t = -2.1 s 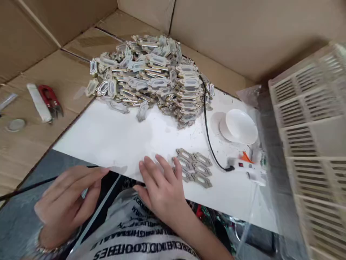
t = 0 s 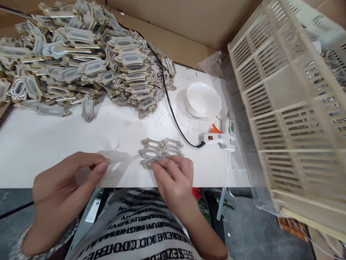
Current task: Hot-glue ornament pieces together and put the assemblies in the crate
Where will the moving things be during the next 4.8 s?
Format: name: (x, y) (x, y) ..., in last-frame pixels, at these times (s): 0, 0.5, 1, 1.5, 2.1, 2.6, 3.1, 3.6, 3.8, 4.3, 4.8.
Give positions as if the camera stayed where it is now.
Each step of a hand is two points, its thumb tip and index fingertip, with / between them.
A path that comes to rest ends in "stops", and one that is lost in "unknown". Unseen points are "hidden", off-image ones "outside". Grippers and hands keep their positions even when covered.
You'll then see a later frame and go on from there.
stack of translucent film inserts: (114, 157) (124, 155) hidden hidden hidden hidden (114, 139) (146, 160) (149, 162) (143, 160) (131, 156)
left hand: (103, 163)/(105, 166) (120, 155)/(119, 159) (144, 147)/(141, 155) (146, 149)/(145, 157) (124, 139)/(123, 137) (112, 147)/(110, 135) (103, 139)/(104, 135) (143, 159)/(143, 162) (144, 161)/(143, 162) (140, 160)/(138, 162) (126, 157)/(125, 158)
right hand: (157, 164)/(150, 167) (159, 167)/(151, 166) (157, 172)/(151, 169) (159, 169)/(154, 164) (154, 168)/(153, 156) (156, 168)/(153, 159) (158, 166)/(155, 159) (150, 158)/(150, 160) (154, 159)/(153, 163) (150, 155)/(151, 167) (161, 138)/(159, 149)

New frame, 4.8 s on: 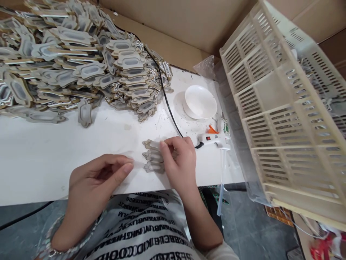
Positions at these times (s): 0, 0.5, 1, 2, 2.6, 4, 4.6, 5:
stack of translucent film inserts: (134, 162) (136, 164) (152, 167) (155, 165) (154, 165) (151, 165) (171, 180) hidden
left hand: (129, 162)/(128, 164) (131, 163)/(129, 165) (147, 166)/(146, 168) (149, 163)/(149, 165) (149, 165)/(146, 166) (145, 165)/(143, 166) (167, 182)/(167, 185) (153, 167)/(155, 170)
right hand: (163, 141)/(161, 153) (156, 140)/(160, 151) (159, 163)/(158, 172) (176, 142)/(181, 150) (172, 161)/(176, 169) (177, 156)/(171, 154) (174, 179)/(171, 184) (184, 164)/(185, 178)

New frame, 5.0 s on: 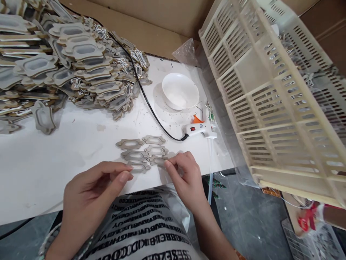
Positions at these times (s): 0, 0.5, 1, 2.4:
white hot glue gun: (202, 128) (202, 128) (202, 128) (254, 110)
left hand: (128, 170)/(131, 172) (120, 175)/(120, 173) (157, 166)/(156, 160) (226, 139)/(229, 134)
right hand: (167, 161)/(169, 175) (163, 158)/(172, 171) (197, 158)/(202, 177) (255, 109)/(225, 104)

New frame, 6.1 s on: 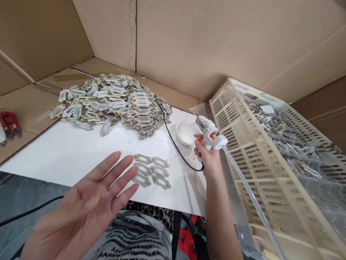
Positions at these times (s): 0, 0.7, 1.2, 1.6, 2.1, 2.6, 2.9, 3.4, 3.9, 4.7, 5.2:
white hot glue gun: (209, 134) (210, 133) (210, 133) (213, 133) (214, 142) (194, 156) (192, 156) (192, 156) (193, 156) (210, 142) (210, 144)
ornate ornament frame piece: (143, 159) (143, 159) (143, 159) (146, 156) (167, 104) (168, 106) (168, 109) (169, 109) (169, 109) (186, 140) (182, 150)
left hand: (98, 183)/(112, 161) (143, 166)/(131, 128) (134, 155)/(144, 152) (139, 157)/(147, 155) (168, 107)/(173, 109) (162, 114)/(166, 115) (161, 118)/(164, 118) (162, 120)/(165, 118) (162, 119)/(165, 120) (180, 147)/(174, 136) (185, 140)/(186, 148)
right hand: (195, 139)/(195, 136) (194, 139)/(195, 137) (195, 140)/(195, 136) (195, 139)/(197, 135) (192, 144)/(193, 143) (185, 153)/(184, 155) (182, 153)/(181, 155) (183, 153)/(180, 154) (183, 152)/(181, 155) (185, 147)/(181, 144) (181, 150)/(179, 153)

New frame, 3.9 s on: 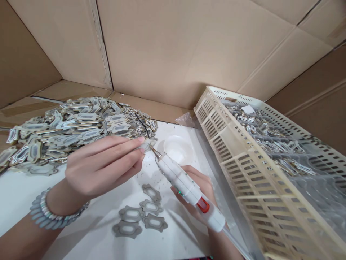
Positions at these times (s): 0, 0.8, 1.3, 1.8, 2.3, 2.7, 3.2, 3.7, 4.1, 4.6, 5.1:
white hot glue gun: (187, 188) (202, 168) (203, 170) (210, 171) (190, 190) (195, 191) (202, 191) (194, 193) (186, 192) stops
ornate ornament frame piece: (145, 147) (171, 180) (170, 190) (157, 171) (141, 146) (140, 147) (140, 155) (139, 156) (140, 157) (144, 151) (144, 151)
left hand: (142, 153)/(143, 157) (169, 186)/(159, 174) (173, 176)/(177, 180) unknown
right hand: (175, 184)/(173, 189) (175, 182)/(171, 175) (171, 187)/(170, 185) (182, 184)/(175, 179) (171, 188)/(175, 193) (173, 189)/(177, 193) (176, 187)/(182, 193) (174, 189)/(178, 197) (172, 188)/(176, 198) (172, 187)/(174, 196) (173, 188)/(180, 198)

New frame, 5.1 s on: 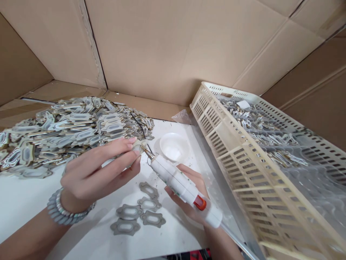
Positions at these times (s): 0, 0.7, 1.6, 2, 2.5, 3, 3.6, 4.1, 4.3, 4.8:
white hot glue gun: (182, 187) (199, 167) (200, 159) (202, 159) (201, 159) (199, 159) (195, 164) (180, 182) (176, 181) (175, 180)
ornate ornament frame piece: (137, 149) (125, 140) (105, 105) hidden hidden hidden hidden hidden hidden hidden
ornate ornament frame piece: (125, 227) (125, 227) (125, 227) (125, 227) (128, 221) (128, 210) (129, 173) (135, 144) (134, 146) (133, 146)
ornate ornament frame piece: (129, 212) (129, 212) (129, 212) (131, 213) (134, 189) stops
left hand: (132, 153)/(140, 157) (128, 141)/(123, 133) (107, 109)/(95, 96) (109, 230)/(123, 209) (123, 221)/(127, 216) (120, 209)/(129, 204) (120, 181)/(127, 177) (130, 151)/(131, 156) (130, 154)/(132, 158) (129, 155)/(130, 160)
right hand: (169, 185)/(175, 194) (177, 170)/(185, 180) (180, 165)/(183, 170) (181, 165)/(184, 172) (181, 165)/(184, 172) (179, 166)/(180, 166) (175, 169)/(178, 175) (168, 180)/(168, 188) stops

